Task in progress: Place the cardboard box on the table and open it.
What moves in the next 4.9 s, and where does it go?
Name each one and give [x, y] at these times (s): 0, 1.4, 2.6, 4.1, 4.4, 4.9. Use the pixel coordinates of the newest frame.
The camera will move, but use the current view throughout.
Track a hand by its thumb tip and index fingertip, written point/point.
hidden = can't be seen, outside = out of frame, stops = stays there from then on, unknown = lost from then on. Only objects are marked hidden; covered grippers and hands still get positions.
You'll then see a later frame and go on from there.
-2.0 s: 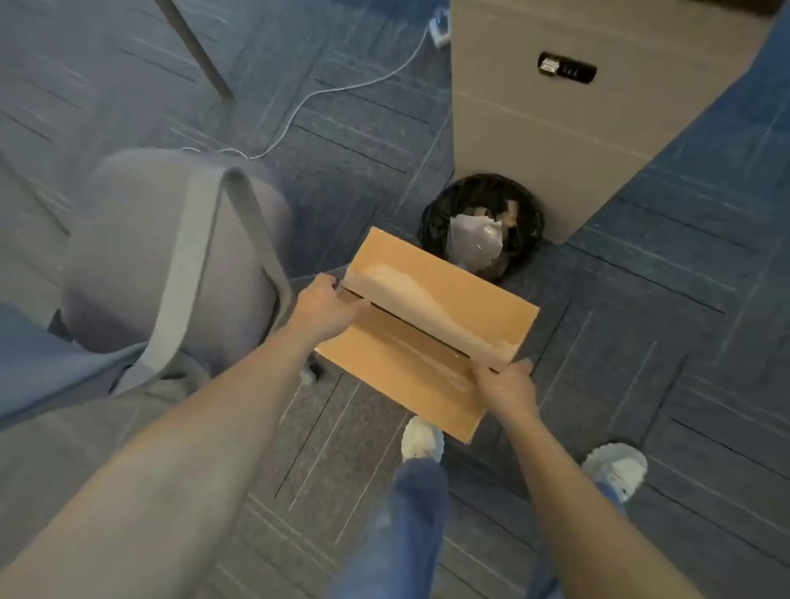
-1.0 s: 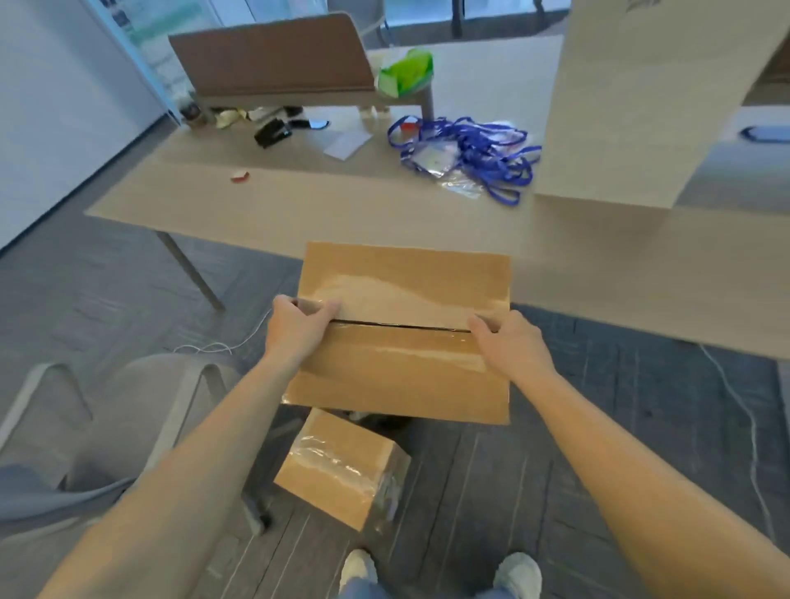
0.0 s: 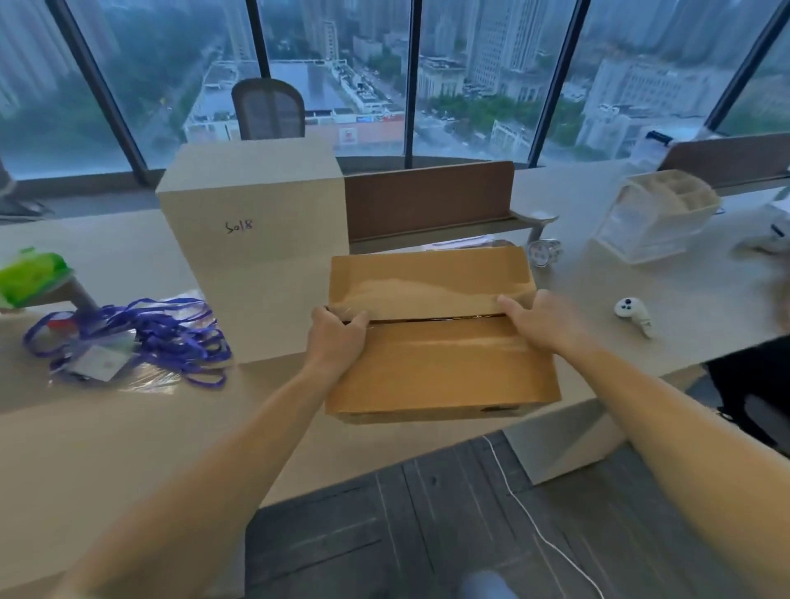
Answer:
brown cardboard box: [438, 333] [455, 295] [446, 292] [456, 287] [448, 283] [451, 281]
left hand: [363, 309]/[337, 309] [387, 260]/[387, 280] [398, 290]/[387, 293] [416, 303]/[406, 312] [437, 294]/[427, 294] [455, 273]/[444, 292]
right hand: [502, 294]/[522, 308] [490, 241]/[499, 256] [482, 276]/[470, 262] [495, 318]/[479, 303] [486, 326]/[472, 283] [460, 291]/[454, 284]

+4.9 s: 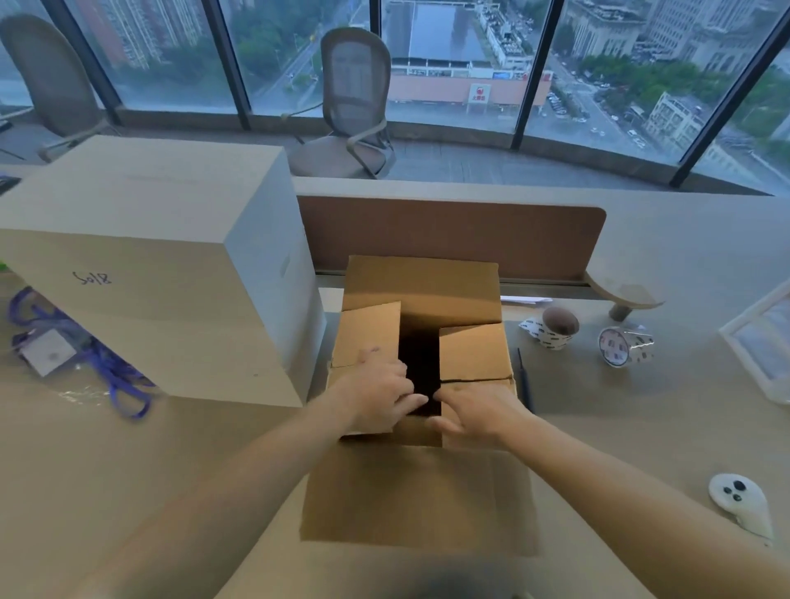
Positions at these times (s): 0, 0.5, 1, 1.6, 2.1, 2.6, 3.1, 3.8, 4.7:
brown cardboard box: [421, 395] [418, 388] [418, 389] [420, 392] [439, 385] [466, 380] [441, 381] [438, 352] [433, 361]
left hand: [422, 394]/[403, 410] [349, 337]/[343, 355] [368, 340]/[365, 351] [366, 347]/[362, 356] [352, 340]/[331, 293] [410, 328]/[380, 342] [352, 365]/[336, 363] [354, 335]/[340, 336] [400, 424]/[377, 430]
right hand: [427, 417]/[433, 391] [417, 395]/[446, 401] [465, 356]/[478, 338] [508, 388]/[510, 338] [518, 394]/[518, 355] [536, 394]/[533, 363] [520, 379]/[503, 353] [513, 348]/[500, 330] [456, 426]/[461, 428]

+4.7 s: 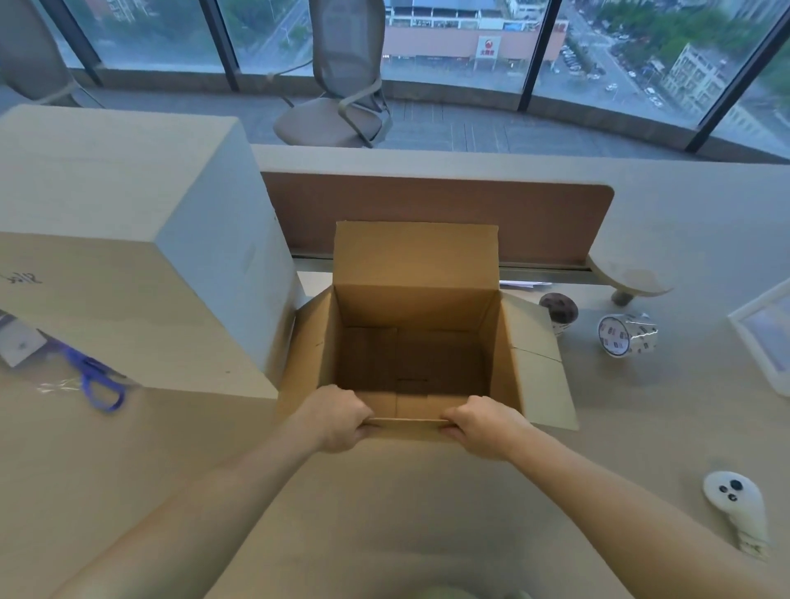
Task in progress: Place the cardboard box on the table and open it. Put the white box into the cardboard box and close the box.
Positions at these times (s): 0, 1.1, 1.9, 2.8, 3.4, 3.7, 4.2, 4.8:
brown cardboard box: [416, 358] [424, 385] [426, 394] [422, 425] stops
white box with handwritten label: [123, 228] [123, 228] [123, 228] [105, 224] [105, 226] [103, 263] [308, 255] [446, 329]
left hand: [380, 424]/[357, 428] [331, 390]/[321, 347] [339, 378]/[318, 341] [12, 199]/[25, 168] outside outside [231, 197]/[200, 181] [373, 274]/[336, 264]
right hand: [439, 426]/[445, 428] [438, 306]/[431, 293] [423, 300]/[423, 292] [99, 151]/[187, 132] [149, 166]/[206, 138] [144, 199]/[205, 151] [369, 174]/[408, 117] [493, 268]/[499, 238]

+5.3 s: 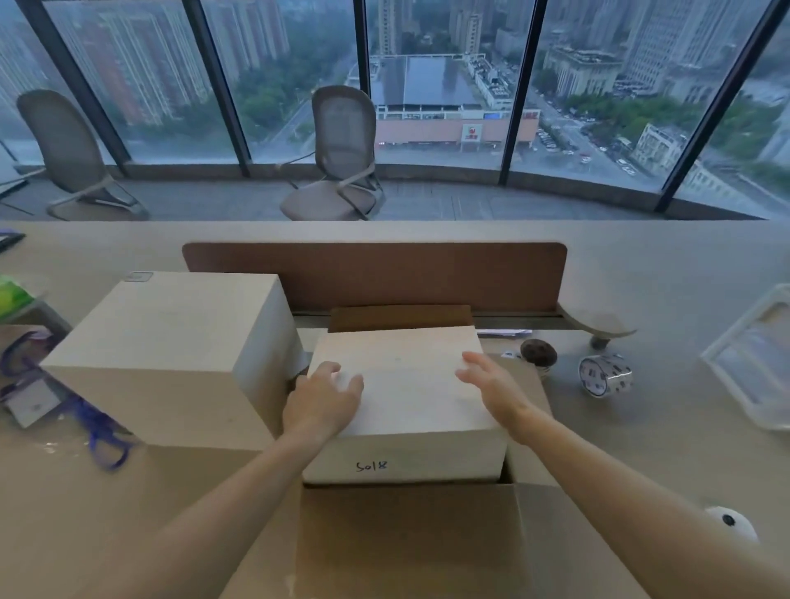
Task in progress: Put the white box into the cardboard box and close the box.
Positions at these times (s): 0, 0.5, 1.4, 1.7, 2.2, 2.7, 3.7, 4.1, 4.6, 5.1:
brown cardboard box: [410, 463] [409, 447] [427, 439] [431, 442] [435, 440] [434, 442] [434, 440] [425, 420] [428, 420] [427, 412]
white box with handwritten label: [404, 401] [441, 417] stops
left hand: [359, 372]/[340, 363] [311, 408]/[283, 409] [304, 413]/[290, 422] [295, 402]/[281, 400] [375, 421]/[372, 414] [327, 464]/[360, 415] [327, 489]/[362, 427] [333, 484]/[359, 428] [337, 483]/[327, 424] [323, 425]/[305, 445]
right hand: [457, 370]/[462, 353] [445, 397]/[449, 388] [433, 423]/[438, 412] [445, 416]/[454, 407] [508, 400]/[512, 409] [553, 408]/[575, 420] [469, 400]/[471, 416] [542, 426]/[552, 440] [512, 399]/[523, 414] [496, 407]/[507, 409]

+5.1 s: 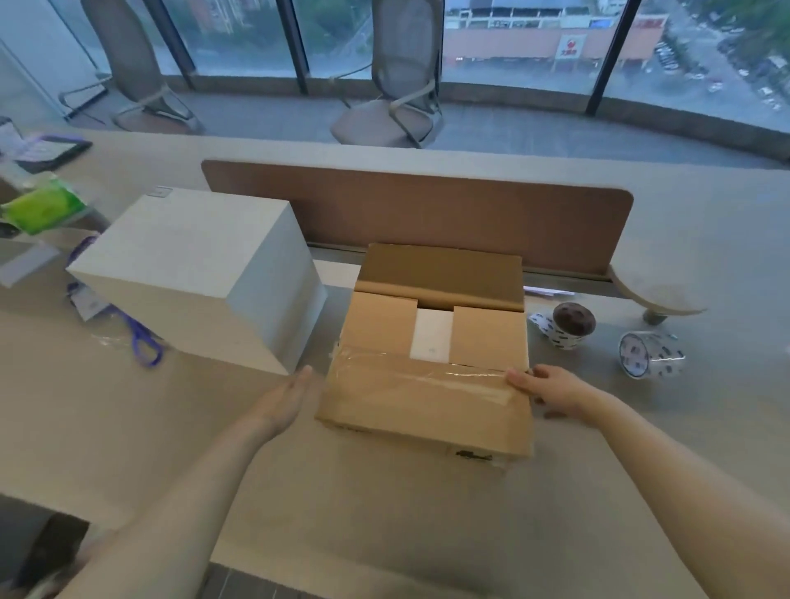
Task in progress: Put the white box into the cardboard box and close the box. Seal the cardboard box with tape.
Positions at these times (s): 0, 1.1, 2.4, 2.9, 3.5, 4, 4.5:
brown cardboard box: [432, 364] [436, 376] [434, 376] [431, 370] [429, 368] [414, 366] [412, 365]
left hand: [315, 362]/[305, 376] [334, 334]/[351, 366] [404, 297]/[396, 301] [421, 338]/[411, 307] [459, 340]/[450, 326] [552, 335]/[524, 318] [568, 351]/[547, 352]
right hand: [501, 373]/[519, 375] [545, 274]/[517, 295] [462, 322]/[483, 303] [509, 349]/[538, 349] [520, 342]/[517, 353] [630, 334]/[632, 326] [679, 280]/[688, 301]

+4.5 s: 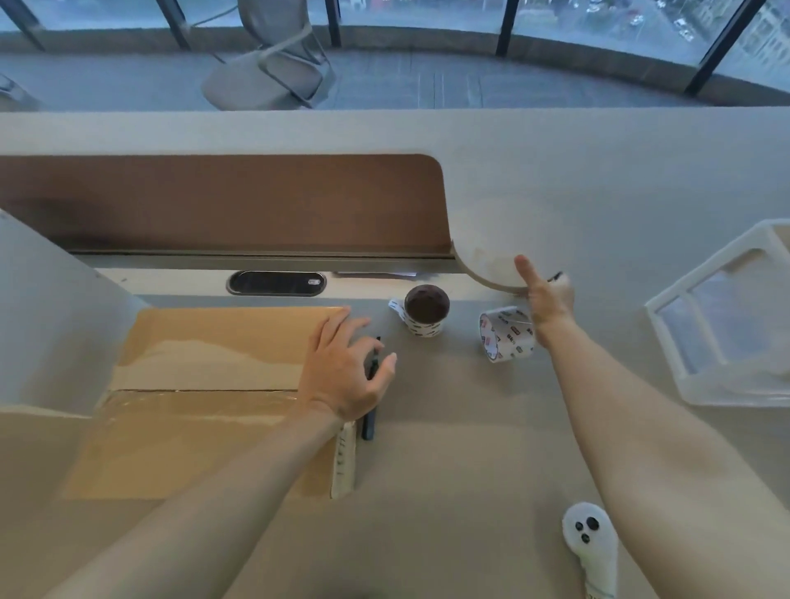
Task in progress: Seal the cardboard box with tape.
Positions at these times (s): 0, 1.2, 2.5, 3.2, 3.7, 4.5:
brown cardboard box: [216, 398] [218, 398] [253, 407] stops
roll of clear tape: [507, 333] [542, 330] [181, 407] [90, 407] [91, 380] [148, 367]
left hand: [389, 356]/[377, 355] [384, 350]/[374, 363] [49, 296]/[63, 302] outside outside outside
right hand: [513, 253]/[532, 273] [525, 280]/[510, 283] [93, 311]/[105, 328] [154, 284]/[120, 300] [125, 326]/[151, 364] [99, 343]/[113, 356]

